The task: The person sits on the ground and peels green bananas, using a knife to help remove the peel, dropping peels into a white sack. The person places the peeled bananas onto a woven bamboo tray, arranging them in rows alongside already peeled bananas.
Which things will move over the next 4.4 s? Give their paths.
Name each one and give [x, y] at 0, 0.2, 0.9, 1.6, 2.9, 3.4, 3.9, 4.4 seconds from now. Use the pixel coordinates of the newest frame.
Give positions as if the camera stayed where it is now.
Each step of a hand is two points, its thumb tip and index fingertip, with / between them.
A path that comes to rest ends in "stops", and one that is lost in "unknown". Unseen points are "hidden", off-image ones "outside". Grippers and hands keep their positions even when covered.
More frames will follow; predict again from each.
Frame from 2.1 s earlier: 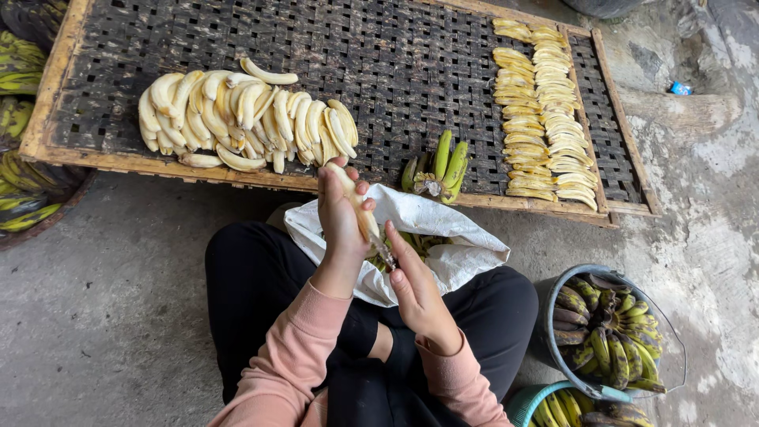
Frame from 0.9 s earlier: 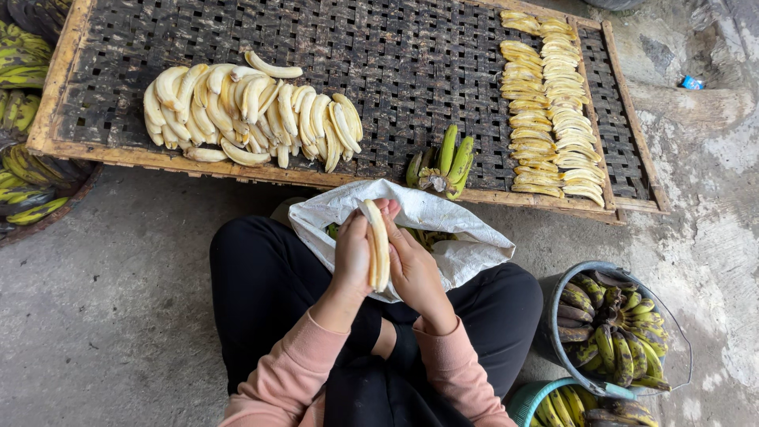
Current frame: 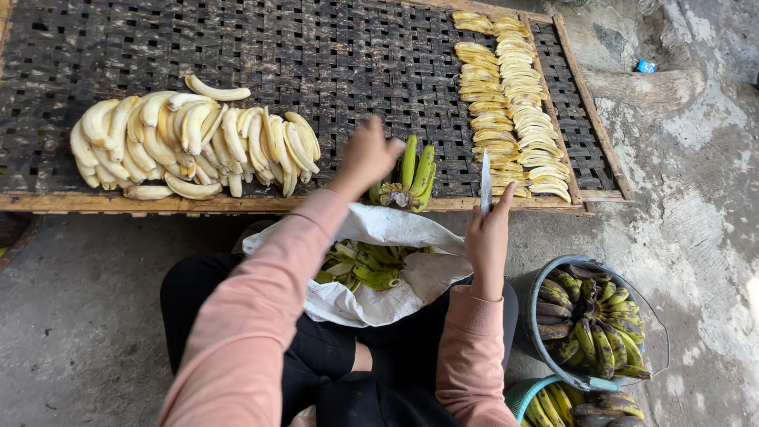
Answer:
kitchen knife: [485, 196] [493, 199] [424, 228] [395, 259] [385, 255] [403, 249] [408, 248] [414, 247]
banana: [409, 161] [423, 160] [401, 198] [297, 220] [328, 236] [351, 249] [315, 232] [361, 239]
left hand: [394, 145]/[366, 119] [420, 193]/[400, 158] [397, 204]/[400, 178] [303, 221]/[287, 192] [327, 233]/[321, 214] [348, 238]/[361, 225] [306, 231]/[311, 212] [319, 223]/[334, 215]
right hand: [477, 208]/[518, 182] [485, 212]/[522, 192] [426, 243]/[451, 199] [406, 238]/[387, 246] [368, 269]/[375, 234] [388, 250]/[378, 251] [394, 262]/[393, 241] [386, 244]/[394, 232]

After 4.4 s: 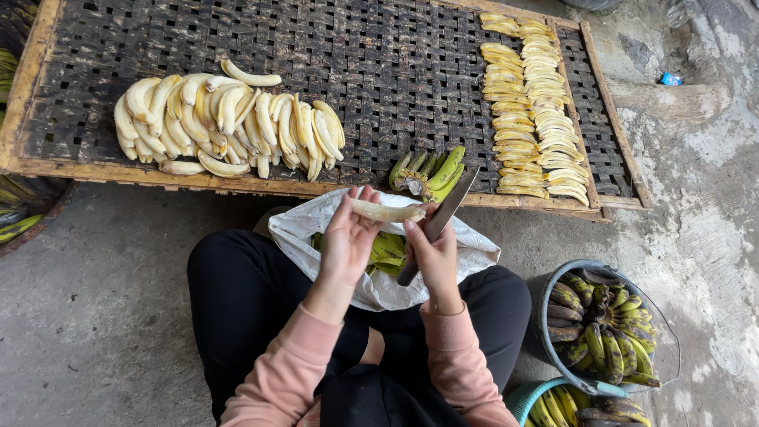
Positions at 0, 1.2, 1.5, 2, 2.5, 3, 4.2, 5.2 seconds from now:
kitchen knife: [436, 225] [376, 251] [368, 242] [422, 225] [465, 211] [501, 200] [409, 247] [411, 244]
banana: [387, 212] [354, 201] [358, 210] [374, 242] [354, 222] [282, 94] [283, 113] [283, 113]
banana: hidden hidden hidden hidden hidden [446, 169] [368, 208] [364, 232]
left hand: [344, 198]/[358, 191] [320, 157]/[340, 149] [329, 168]/[349, 160] [359, 201]/[374, 196] [368, 199]/[369, 185] [316, 98]/[289, 52] [385, 230]/[400, 204] [357, 230]/[358, 210]
right hand: [409, 221]/[417, 210] [382, 265]/[376, 227] [381, 260]/[377, 221] [378, 244]/[378, 210] [379, 226]/[381, 185] [494, 211]/[535, 182] [411, 261]/[422, 213] [382, 261]/[400, 221]

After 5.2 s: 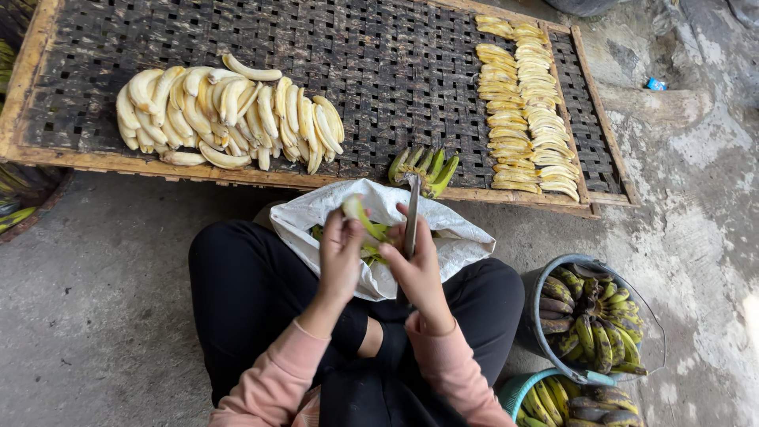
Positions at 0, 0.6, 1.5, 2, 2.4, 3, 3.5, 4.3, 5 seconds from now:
kitchen knife: [410, 231] [422, 222] [409, 222] [406, 224] [422, 231] [425, 239] [370, 261] [446, 213] [498, 180]
banana: [364, 221] [382, 223] [378, 236] [367, 243] [354, 216] [347, 217] [352, 205] [384, 241] [327, 114]
left hand: [358, 218]/[359, 199] [369, 228]/[378, 215] [366, 215]/[377, 215] [337, 221]/[347, 212] [354, 220]/[360, 207] [348, 198]/[342, 173] [327, 165]/[346, 161] [360, 197]/[380, 198] [336, 116]/[322, 102]
right hand: [383, 248]/[400, 209] [392, 221]/[385, 208] [390, 220]/[389, 218] [389, 222]/[390, 228] [415, 215]/[410, 218] [446, 224]/[423, 200] [377, 278]/[376, 234] [379, 253]/[386, 213] [493, 186]/[529, 163]

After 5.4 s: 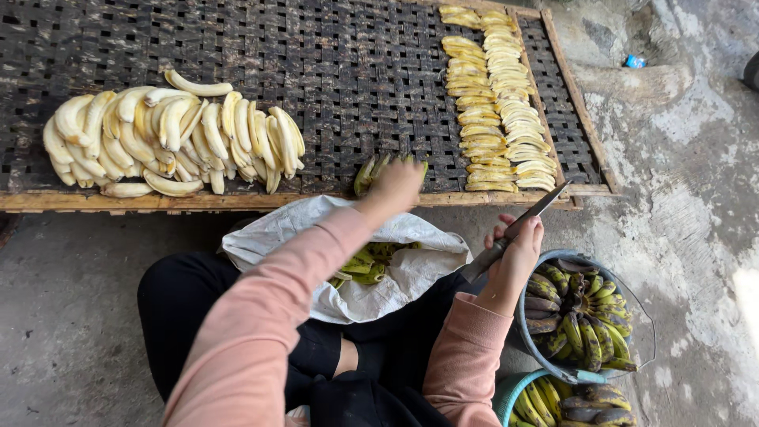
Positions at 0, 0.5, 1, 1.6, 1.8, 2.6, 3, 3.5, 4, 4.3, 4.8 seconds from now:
kitchen knife: [512, 232] [505, 243] [448, 232] [371, 257] [366, 258] [366, 218] [388, 216] [373, 236] [373, 230] [468, 208] [389, 238]
banana: [419, 172] [434, 156] [396, 187] [276, 246] [274, 270] [317, 261] [320, 236] [298, 216] [311, 262] [288, 280] [319, 259]
left hand: [406, 189]/[407, 173] [414, 161]/[421, 138] [393, 191]/[396, 161] [327, 258]/[342, 243] [301, 267]/[297, 228] [323, 239]/[327, 226] [326, 216]/[338, 210] [291, 207]/[288, 189] [310, 229]/[331, 214] [283, 262]/[317, 242] [313, 264]/[303, 215]
right hand: [537, 221]/[527, 214] [529, 233]/[509, 211] [457, 230]/[462, 195] [385, 251]/[358, 253] [379, 240]/[350, 256] [341, 233]/[344, 223] [365, 217]/[363, 217] [346, 258]/[362, 225] [374, 237]/[370, 223] [433, 217]/[429, 211] [374, 248]/[361, 235]

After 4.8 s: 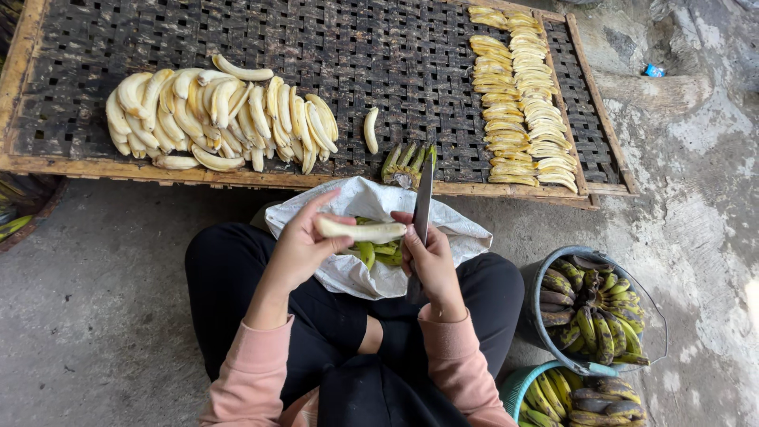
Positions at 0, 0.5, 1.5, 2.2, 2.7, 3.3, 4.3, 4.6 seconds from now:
kitchen knife: [421, 219] [355, 259] [352, 246] [419, 191] [453, 163] [493, 192] [509, 187] [510, 184]
banana: [361, 231] [333, 199] [341, 212] [365, 251] [353, 157] [347, 130] stops
small green banana bunch: [407, 166] [407, 166] [407, 166] [407, 166] [407, 166] [419, 166] [427, 143] [461, 136]
left hand: [350, 240]/[342, 194] [294, 164]/[316, 154] [299, 172]/[326, 161] [338, 204]/[361, 201] [367, 141]/[363, 132] [401, 191]/[401, 177] [409, 136]/[403, 126] [442, 128]/[440, 134]
right hand: [407, 228]/[393, 216] [364, 276]/[363, 229] [368, 267]/[367, 224] [370, 247]/[366, 212] [452, 181]/[476, 142] [480, 193]/[509, 178] [494, 196]/[515, 181] [493, 194]/[512, 179]

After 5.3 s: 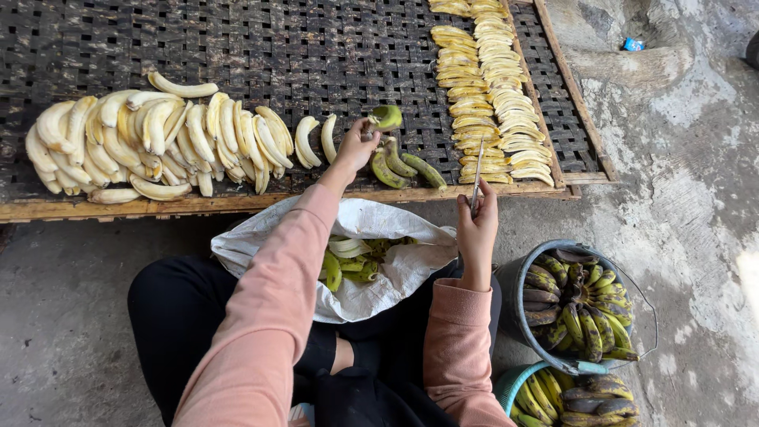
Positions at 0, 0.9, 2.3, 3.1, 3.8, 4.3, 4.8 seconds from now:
kitchen knife: [477, 187] [418, 136] [388, 149] [417, 204] [332, 238] [357, 239] [363, 222]
banana: hidden hidden [362, 157] [376, 146] [290, 231] [246, 233] [331, 239]
left hand: [382, 130]/[377, 122] [396, 122]/[393, 109] [307, 206]/[301, 188] [383, 157]/[376, 139] [314, 252]/[320, 234] [210, 241]/[230, 206] [335, 252]/[325, 229]
right hand: [459, 196]/[476, 179] [394, 141]/[407, 122] [389, 168]/[392, 158] [422, 199]/[421, 173] [336, 251]/[340, 228] [365, 228]/[343, 236] [333, 243]/[334, 225]

